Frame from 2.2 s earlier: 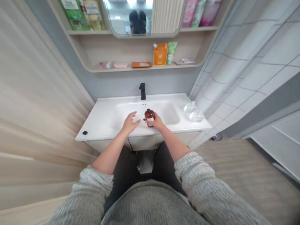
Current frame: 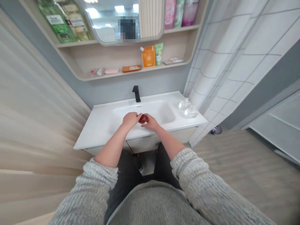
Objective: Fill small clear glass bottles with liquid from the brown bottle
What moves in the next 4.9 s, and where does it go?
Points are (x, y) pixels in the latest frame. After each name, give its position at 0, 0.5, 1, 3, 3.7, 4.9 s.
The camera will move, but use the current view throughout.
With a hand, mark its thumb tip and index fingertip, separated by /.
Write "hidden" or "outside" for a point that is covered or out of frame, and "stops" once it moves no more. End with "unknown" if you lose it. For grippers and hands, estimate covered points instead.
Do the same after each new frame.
brown bottle with white label: (144, 119) (145, 119) (143, 120) (91, 125) stops
left hand: (142, 113)/(138, 119) (142, 111)/(138, 119) (140, 115)/(137, 120) (98, 126)/(84, 121) (131, 128)/(129, 127) (130, 128)/(128, 129)
right hand: (141, 127)/(142, 115) (142, 126)/(143, 115) (142, 127)/(142, 117) (143, 127)/(141, 122) (143, 123)/(145, 125) (187, 112)/(202, 107)

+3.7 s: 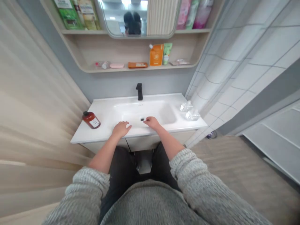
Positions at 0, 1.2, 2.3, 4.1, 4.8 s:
brown bottle with white label: (92, 120) (92, 120) (92, 120) (95, 120) (145, 121)
small black bottle cap: (86, 114) (86, 114) (86, 114) hidden (142, 114)
small clear glass bottle: (192, 116) (194, 115) (137, 122) hidden (86, 130)
left hand: (131, 126)/(129, 125) (130, 126)/(128, 127) (132, 129)/(133, 120) (93, 113)/(92, 111) (143, 115)/(146, 112)
right hand: (144, 122)/(145, 124) (188, 115)/(203, 111) (139, 128)/(140, 119) (142, 120)/(142, 120) (141, 127)/(141, 119)

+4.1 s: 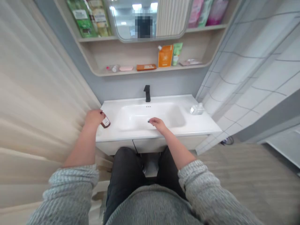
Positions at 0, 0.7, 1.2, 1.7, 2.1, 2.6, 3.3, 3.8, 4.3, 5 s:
brown bottle with white label: (105, 120) (152, 123) (152, 123) (151, 122) (150, 123) (151, 121) (192, 117) (199, 117) stops
small black bottle cap: hidden (149, 116) hidden hidden hidden hidden (110, 128) (109, 128) stops
small clear glass bottle: hidden (96, 129) (96, 129) (96, 129) (96, 129) (96, 129) (96, 129) (96, 129) (96, 129) (148, 121)
white pump cap with tube: hidden (91, 125) (91, 125) (91, 125) (91, 125) (91, 125) hidden hidden hidden (148, 118)
left hand: (102, 113)/(102, 112) (150, 117)/(153, 114) (152, 113)/(148, 113) (150, 115)/(148, 114) (148, 115)/(147, 115) (121, 117)/(123, 119) (112, 127)/(112, 128) (111, 129)/(110, 126) (102, 129)/(94, 128) (151, 126)/(146, 118)
right hand: (149, 122)/(149, 121) (148, 128)/(148, 121) (148, 129)/(148, 121) (148, 129)/(147, 120) (147, 130)/(147, 121) (148, 127)/(149, 119) (184, 119)/(193, 116) (197, 119)/(212, 116) (163, 124)/(161, 120) (147, 122)/(150, 118)

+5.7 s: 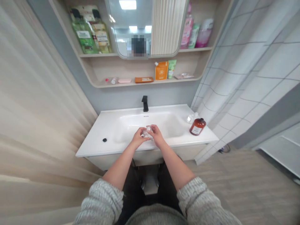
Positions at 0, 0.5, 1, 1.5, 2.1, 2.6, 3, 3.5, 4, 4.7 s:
white pump cap with tube: (149, 128) (148, 128) (147, 128) (148, 128) (147, 127) (148, 128) (148, 127) (158, 116) (151, 118) (142, 106)
right hand: (148, 130)/(149, 130) (149, 129)/(148, 128) (148, 131)/(149, 127) (150, 129)/(149, 127) (148, 130)/(149, 128) (147, 131)/(147, 128) (147, 129)/(146, 127) (157, 115)/(155, 115) (150, 119)/(149, 118) (141, 109)/(142, 109)

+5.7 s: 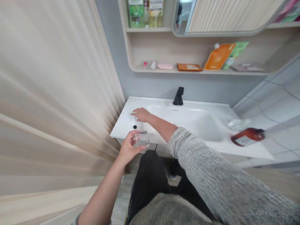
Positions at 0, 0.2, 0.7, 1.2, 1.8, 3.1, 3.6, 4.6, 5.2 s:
brown bottle with white label: (247, 137) (247, 137) (247, 137) (239, 132) (179, 123) (175, 125) stops
small clear glass bottle: (142, 139) (144, 138) (171, 129) (166, 126) (165, 122) stops
left hand: (146, 146)/(140, 133) (148, 145)/(141, 132) (175, 136)/(166, 124) (170, 131)/(163, 121) (167, 127)/(162, 118) (167, 128)/(163, 117) stops
right hand: (138, 120)/(132, 115) (151, 120)/(147, 113) (243, 141)/(255, 143) (228, 133)/(240, 128) (177, 128)/(180, 120) (175, 132)/(176, 120) (175, 132)/(176, 120) (176, 133)/(174, 122) (176, 133)/(174, 123)

